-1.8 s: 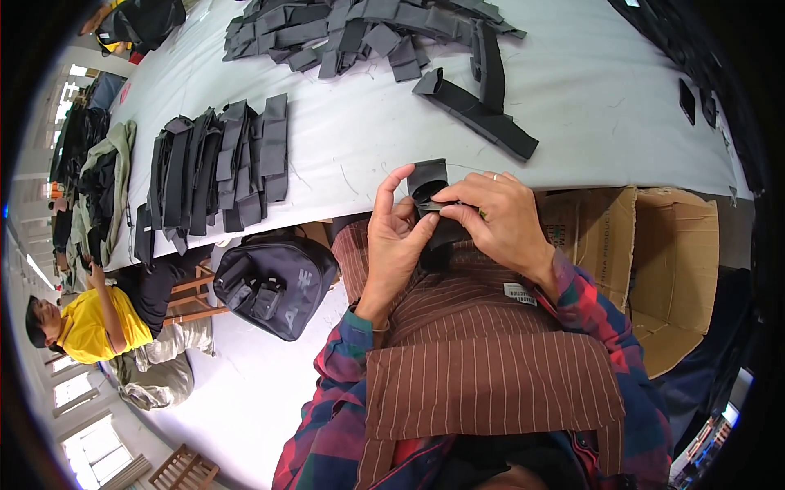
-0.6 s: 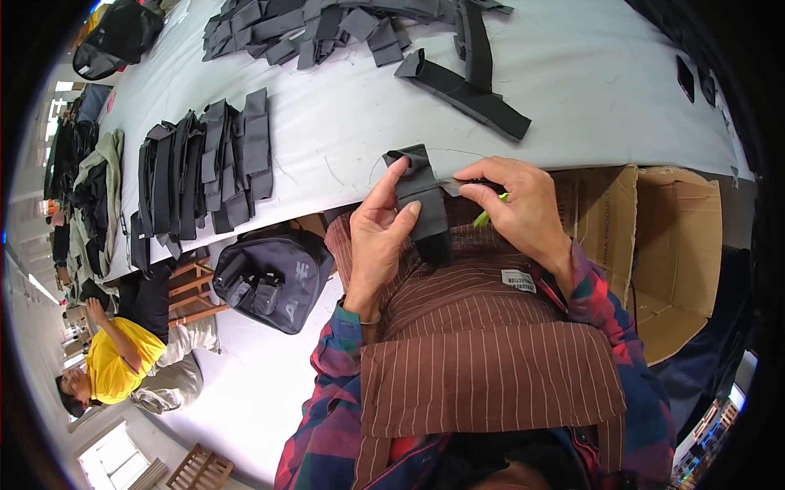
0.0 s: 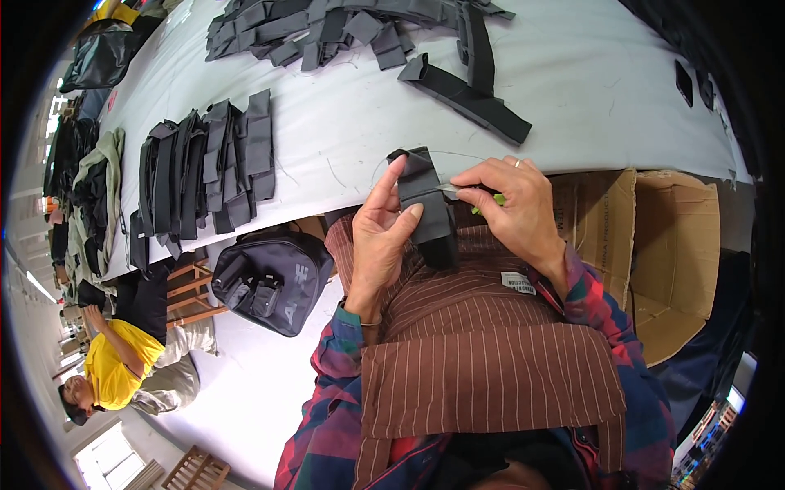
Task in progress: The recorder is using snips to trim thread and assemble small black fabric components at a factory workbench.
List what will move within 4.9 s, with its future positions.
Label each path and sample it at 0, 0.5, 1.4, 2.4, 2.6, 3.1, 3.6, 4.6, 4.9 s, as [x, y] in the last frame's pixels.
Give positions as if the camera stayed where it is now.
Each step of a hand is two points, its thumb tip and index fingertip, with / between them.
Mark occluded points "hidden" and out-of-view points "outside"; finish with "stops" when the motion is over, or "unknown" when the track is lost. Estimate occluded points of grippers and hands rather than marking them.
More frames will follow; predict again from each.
thread snips with green cord: [464, 187] [465, 174] [460, 210] [469, 182] [470, 181] [468, 184] [486, 175] [452, 204] [467, 164]
black fabric strap with loops: [426, 206] [447, 215] [428, 206] [429, 209] [431, 208] [431, 209] [410, 172] [411, 168] [417, 172]
left hand: [422, 207]/[400, 159] [444, 217]/[407, 157] [411, 187]/[429, 191] [415, 191]/[427, 198] [415, 191]/[428, 197] [410, 189]/[425, 202] [420, 199]/[403, 193] [425, 201]/[408, 196] [432, 202]/[408, 190]
right hand: [466, 193]/[466, 183] [450, 180]/[451, 164] [469, 207]/[448, 196] [478, 186]/[475, 174] [480, 186]/[477, 174] [476, 187]/[474, 177] [479, 184]/[472, 167] [451, 210]/[454, 197] [448, 182]/[444, 171]

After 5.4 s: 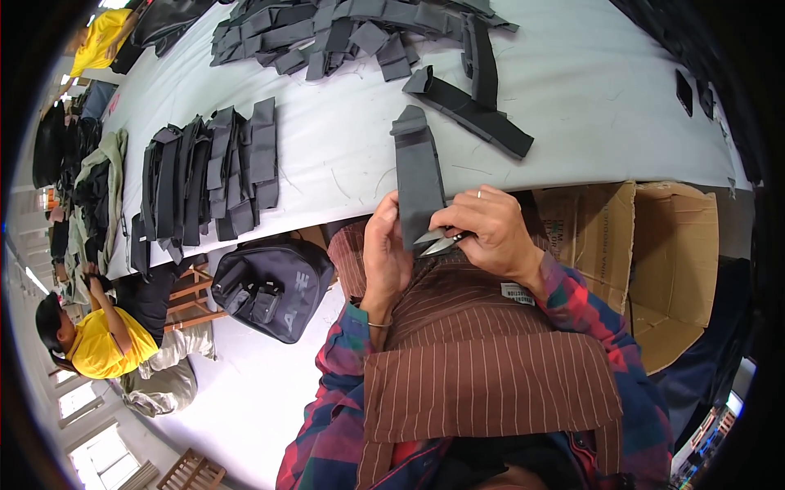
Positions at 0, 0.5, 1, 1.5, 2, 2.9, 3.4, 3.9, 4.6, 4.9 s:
thread snips with green cord: [446, 238] [465, 195] [460, 191] [448, 198] [470, 180] [485, 173] [457, 193] [495, 162] [465, 180] [465, 182]
black fabric strap with loops: [420, 181] [416, 184] [426, 188] [432, 186] [433, 182] [427, 177] [427, 191] [416, 165] stops
left hand: [403, 206]/[412, 190] [417, 212]/[416, 192] [423, 214]/[425, 195] [437, 219]/[440, 207] [446, 228]/[440, 210] [440, 227]/[438, 204] [433, 193]/[409, 157] [425, 157]/[409, 140] [432, 157]/[423, 139] [430, 156]/[424, 138]
right hand: [454, 233]/[441, 227] [459, 201]/[462, 188] [460, 195]/[464, 184] [444, 203]/[448, 189] [446, 189]/[450, 158] [464, 179]/[462, 162] [440, 211]/[438, 174] [470, 171]/[473, 147] [473, 183]/[470, 176] [474, 184]/[475, 180]

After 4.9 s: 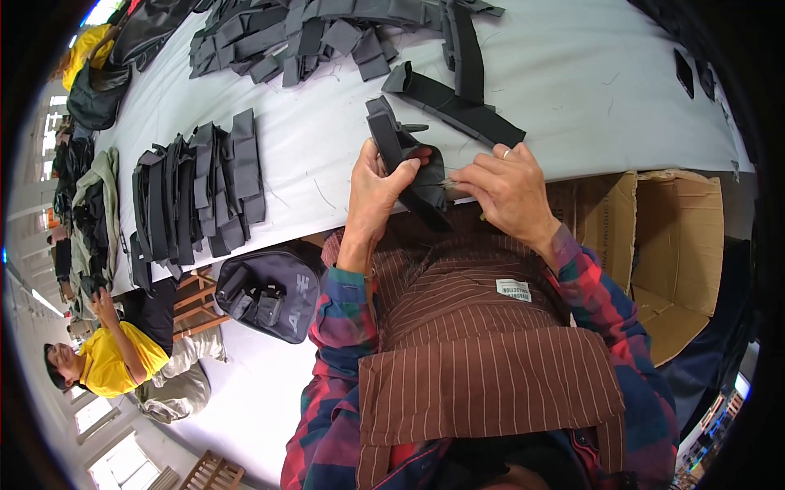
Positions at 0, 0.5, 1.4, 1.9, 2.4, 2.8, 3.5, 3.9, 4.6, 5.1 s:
thread snips with green cord: [454, 183] [444, 180] [436, 185] [433, 189] [427, 215] [487, 192] [496, 144] [486, 152] [400, 122] [423, 125]
black fabric strap with loops: [407, 167] [406, 168] [405, 167] [399, 173] [369, 187] [311, 166] hidden hidden hidden hidden
black fabric strap with loops: [455, 105] [455, 105] [455, 105] [455, 105] [455, 105] [455, 105] [445, 112] [427, 114] [383, 148] [391, 178]
left hand: [415, 158]/[408, 138] [413, 164]/[408, 142] [413, 170]/[406, 144] [409, 187]/[398, 153] [366, 197]/[359, 159] [307, 182]/[287, 136] [293, 149]/[303, 134] [408, 112]/[419, 103] [398, 149]/[382, 124] [358, 166]/[391, 154]
right hand: [464, 185]/[464, 180] [457, 184]/[453, 175] [441, 187]/[440, 180] [444, 191]/[439, 183] [448, 218]/[425, 204] [488, 198]/[468, 178] [478, 155]/[478, 117] [467, 164]/[458, 134] [414, 124]/[402, 112] [420, 133]/[415, 121]

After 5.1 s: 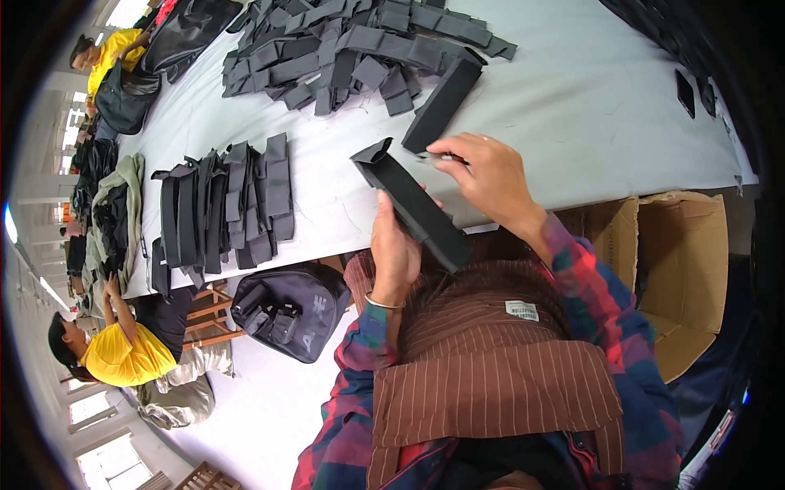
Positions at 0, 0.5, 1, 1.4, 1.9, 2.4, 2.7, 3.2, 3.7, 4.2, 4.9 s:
thread snips with green cord: [444, 158] [453, 192] [506, 159] [463, 218] [431, 230] [467, 197] [458, 194] [441, 222] [498, 175] [488, 175] [464, 222]
black fabric strap with loops: [413, 206] [418, 237] [386, 146] [386, 185] [382, 178] [389, 185] [396, 183] [408, 197] [444, 221] [433, 212] [434, 214]
left hand: [385, 193]/[414, 183] [379, 211]/[432, 210] [343, 230]/[398, 186] [406, 214]/[414, 185] [412, 214]/[412, 200] [406, 223]/[413, 191] [410, 224]/[423, 195] [423, 221]/[427, 207] [427, 240]/[427, 227] [414, 232]/[421, 222] [412, 225]/[418, 210]
right hand: [442, 165]/[437, 154] [451, 204]/[444, 188] [475, 169]/[480, 172] [437, 229]/[443, 227] [434, 238]/[426, 221] [458, 199]/[454, 189] [451, 196]/[444, 182] [439, 235]/[427, 207] [469, 184]/[467, 188] [474, 182]/[473, 162] [468, 227]/[469, 215]

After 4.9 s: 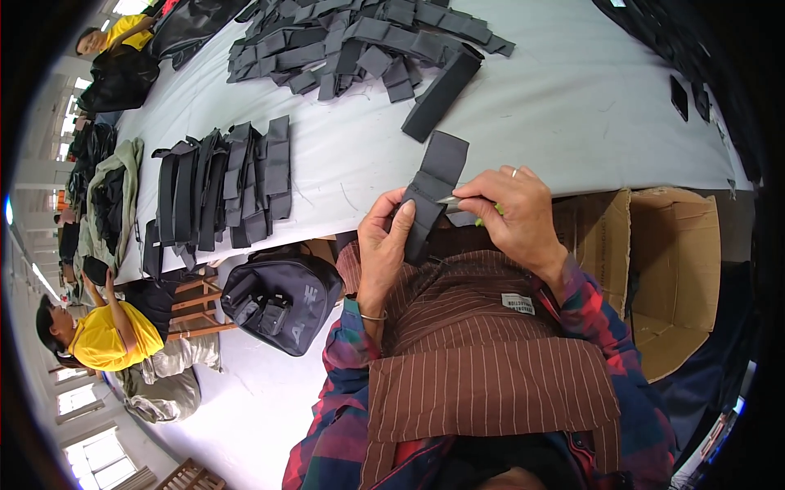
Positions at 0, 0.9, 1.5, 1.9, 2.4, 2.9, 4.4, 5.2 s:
thread snips with green cord: [461, 201] [478, 182] [448, 188] [444, 187] [452, 193] [454, 195] [439, 186] [457, 226]
black fabric strap with loops: [432, 192] [411, 170] [415, 166] [416, 167] [421, 168] [421, 168] [426, 171] [401, 180]
left hand: [410, 203]/[416, 190] [420, 198]/[407, 200] [424, 202]/[410, 205] [426, 204]/[412, 206] [409, 214]/[403, 208] [410, 214]/[403, 210] [406, 217]/[397, 217] [416, 203]/[429, 189]
right hand: [465, 206]/[466, 193] [463, 189]/[464, 167] [450, 191]/[449, 180] [446, 189]/[447, 182] [452, 200]/[454, 188] [452, 202]/[455, 191] [436, 187]/[439, 175] [455, 227]/[442, 221]

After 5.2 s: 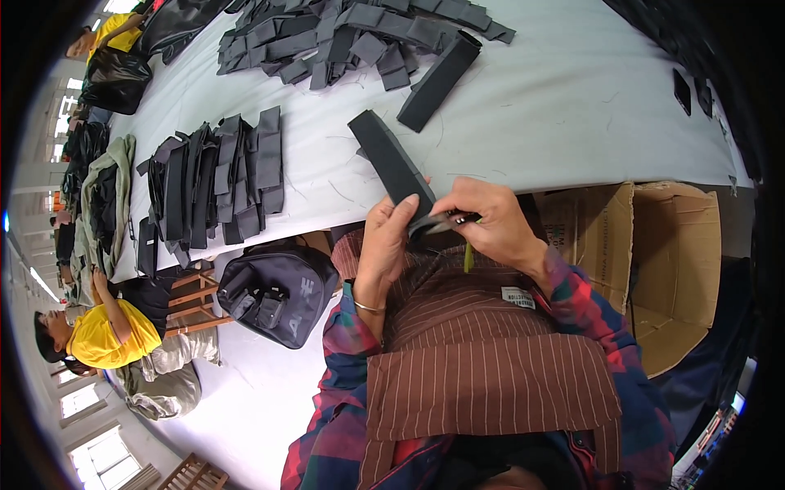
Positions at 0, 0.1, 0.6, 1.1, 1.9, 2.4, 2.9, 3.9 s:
thread snips with green cord: [454, 219] [452, 200] [467, 178] [463, 210] [459, 209] [470, 206] [478, 218] [489, 190]
black fabric strap with loops: [395, 171] [393, 165] [401, 171] [408, 166] [404, 166] [404, 167] [435, 175] [457, 249]
left hand: [411, 195]/[425, 180] [415, 198]/[428, 183] [407, 190]/[427, 186] [410, 194]/[430, 187] [411, 191]/[431, 180] [407, 189]/[428, 179] [428, 198]/[451, 188] [436, 196]/[463, 186]
right hand: [452, 219]/[439, 214] [442, 207]/[438, 198] [451, 187]/[454, 172] [461, 217]/[461, 205] [457, 217]/[461, 205] [471, 213]/[474, 200] [464, 236]/[458, 209] [467, 177]/[470, 174]

